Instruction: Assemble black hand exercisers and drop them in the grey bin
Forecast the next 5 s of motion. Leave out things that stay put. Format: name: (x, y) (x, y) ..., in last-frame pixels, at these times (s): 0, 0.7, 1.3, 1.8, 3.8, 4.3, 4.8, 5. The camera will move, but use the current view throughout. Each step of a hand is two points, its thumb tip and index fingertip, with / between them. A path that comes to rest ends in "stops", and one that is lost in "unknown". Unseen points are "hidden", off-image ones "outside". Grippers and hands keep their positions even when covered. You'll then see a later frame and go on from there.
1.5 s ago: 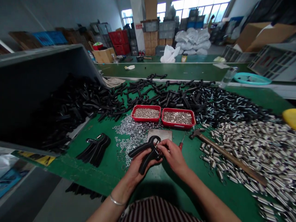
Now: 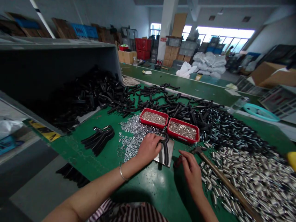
left hand: (161, 145)/(164, 141) (149, 115)/(150, 117) (150, 114)/(152, 115) (153, 139)/(154, 140) (168, 159)/(166, 157) (161, 159)/(163, 160) (156, 156)/(157, 157) (153, 151)/(154, 152)
right hand: (183, 158)/(178, 152) (159, 120)/(160, 121) (159, 117)/(158, 118) (174, 145)/(174, 146) (170, 154)/(167, 155) (164, 159)/(161, 159) (158, 152)/(159, 156) (157, 150)/(158, 152)

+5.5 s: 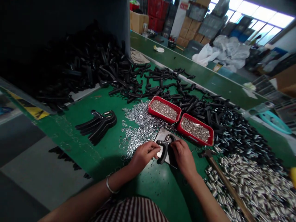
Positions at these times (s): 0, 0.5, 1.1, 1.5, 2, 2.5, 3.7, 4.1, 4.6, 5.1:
black hand exerciser: (166, 147) (166, 148) (169, 148) (169, 148) (169, 148) (169, 148) (172, 150) (170, 151) (107, 123) (111, 126)
wooden-handled hammer: (227, 184) (227, 184) (223, 179) (208, 181) (207, 176) (199, 169) (200, 152) (197, 167) (234, 194) (272, 221)
left hand: (160, 149)/(159, 150) (158, 151)/(159, 151) (159, 146)/(159, 146) (161, 143)/(161, 143) (162, 134)/(162, 136) (171, 131)/(171, 133) (172, 149)/(171, 147) (171, 156)/(163, 150) (106, 125)/(107, 121) (118, 134)/(122, 125)
right hand: (173, 145)/(170, 145) (172, 147)/(167, 147) (220, 173)/(222, 176) (204, 176)/(203, 171) (193, 163)/(191, 159) (194, 162)/(191, 157) (190, 146)/(185, 138) (191, 164)/(186, 152) unknown

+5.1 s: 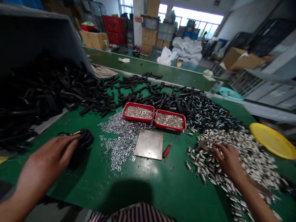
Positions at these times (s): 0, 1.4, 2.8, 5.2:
black hand exerciser: (80, 143) (71, 144) stops
wooden-handled hammer: (231, 168) (223, 163) stops
steel coil spring: hidden (142, 138) (144, 145) hidden
left hand: (88, 148)/(93, 138) (130, 131)/(133, 127) (141, 149)/(144, 146) (11, 89)/outside
right hand: (210, 149)/(209, 146) (146, 136)/(145, 135) (145, 140)/(142, 142) unknown

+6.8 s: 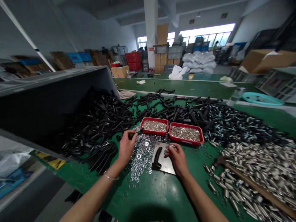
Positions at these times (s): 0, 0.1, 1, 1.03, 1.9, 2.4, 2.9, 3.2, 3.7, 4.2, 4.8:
steel coil spring: (168, 150) (172, 147) (172, 149) (172, 149) (154, 140) (160, 137) (162, 139) (161, 138) (161, 138) (158, 137) (161, 136)
black plastic handle with spring mount: (134, 134) (143, 140) (158, 149) (158, 149) (155, 157) (162, 145) (164, 151) stops
black plastic handle with spring mount: (157, 158) (169, 164) (172, 170) stops
left hand: (137, 136)/(136, 134) (147, 143)/(145, 141) (161, 152)/(160, 143) (161, 152)/(160, 143) (158, 143)/(159, 144) (163, 136)/(166, 140) (164, 139)/(166, 140) (165, 138)/(166, 140) (165, 138)/(166, 142) (161, 134)/(163, 139) (164, 137)/(166, 140)
right hand: (170, 146)/(171, 144) (174, 144)/(175, 143) (170, 149)/(172, 147) (170, 149)/(171, 147) (186, 153)/(185, 153) (176, 143)/(176, 143) (166, 146)/(167, 145) (172, 151)/(169, 144) (203, 138)/(205, 139) (206, 139)/(210, 141) (169, 149)/(171, 146)

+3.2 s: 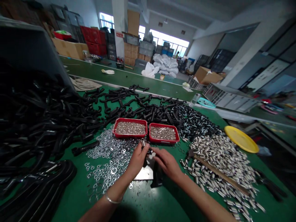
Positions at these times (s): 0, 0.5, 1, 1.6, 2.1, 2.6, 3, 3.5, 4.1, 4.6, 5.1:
wooden-handled hammer: (216, 171) (216, 171) (216, 171) (216, 171) (216, 171) (216, 171) (216, 171) (216, 171) (216, 171) (216, 171) (226, 173)
steel coil spring: (143, 143) (143, 143) (140, 142) (144, 141) (143, 140) (146, 142) (147, 142) (149, 145) (145, 156) (150, 156) (153, 155)
black plastic handle with spring mount: (146, 158) (146, 158) (146, 158) (148, 160) (145, 158) (148, 157) (148, 157) (150, 158) (148, 164) (145, 164) (142, 162)
black plastic handle with spring mount: (156, 176) (156, 176) (156, 176) (156, 176) (156, 176) (156, 176) (156, 176) (156, 176) (159, 170) (160, 165) (165, 171)
left hand: (150, 144)/(150, 146) (150, 143)/(150, 147) (146, 140)/(147, 144) (150, 143)/(151, 146) (148, 142)/(149, 144) (149, 145)/(147, 148) (150, 146)/(148, 149) (150, 147)/(150, 147) (147, 155)/(148, 156) (157, 159)/(154, 157) (158, 134)/(159, 136)
right hand: (157, 157)/(153, 149) (178, 136)/(180, 137) (185, 139)/(187, 140) (157, 157)/(157, 152) (155, 155)/(153, 151) (153, 148)/(151, 163) (151, 156)/(151, 161) (153, 152)/(150, 162) (155, 165)/(157, 170) (164, 184)/(160, 173) (199, 165)/(196, 157)

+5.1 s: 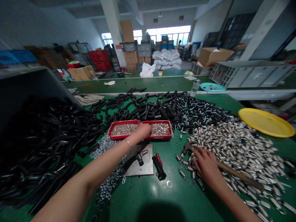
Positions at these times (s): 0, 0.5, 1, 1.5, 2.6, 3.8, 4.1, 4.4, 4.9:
wooden-handled hammer: (222, 165) (214, 157) (173, 158) (166, 157) (173, 171) stops
steel coil spring: (144, 152) (144, 152) (145, 153) (144, 152) (143, 148) (146, 143) (142, 156) (141, 157) (140, 159)
black plastic handle with spring mount: (136, 158) (136, 158) (139, 160) (138, 159) (139, 168) (146, 165) (145, 181) (144, 182) (143, 176)
curved black plastic handle: hidden hidden hidden hidden hidden (131, 164) (123, 174) (126, 175) (132, 163)
left hand: (149, 131)/(150, 132) (139, 139)/(141, 139) (139, 151)/(137, 152) (143, 165)/(134, 142) (95, 131)/(97, 127) (134, 169)/(135, 162) (126, 157)/(133, 161) (132, 157)/(139, 163) (134, 161)/(137, 161)
right hand: (192, 159)/(190, 150) (199, 154)/(204, 155) (160, 156)/(161, 157) (153, 157)/(153, 154) (139, 151)/(138, 155) (145, 143)/(137, 147) (139, 158)/(142, 163) (140, 158)/(142, 162) (139, 160)/(141, 165)

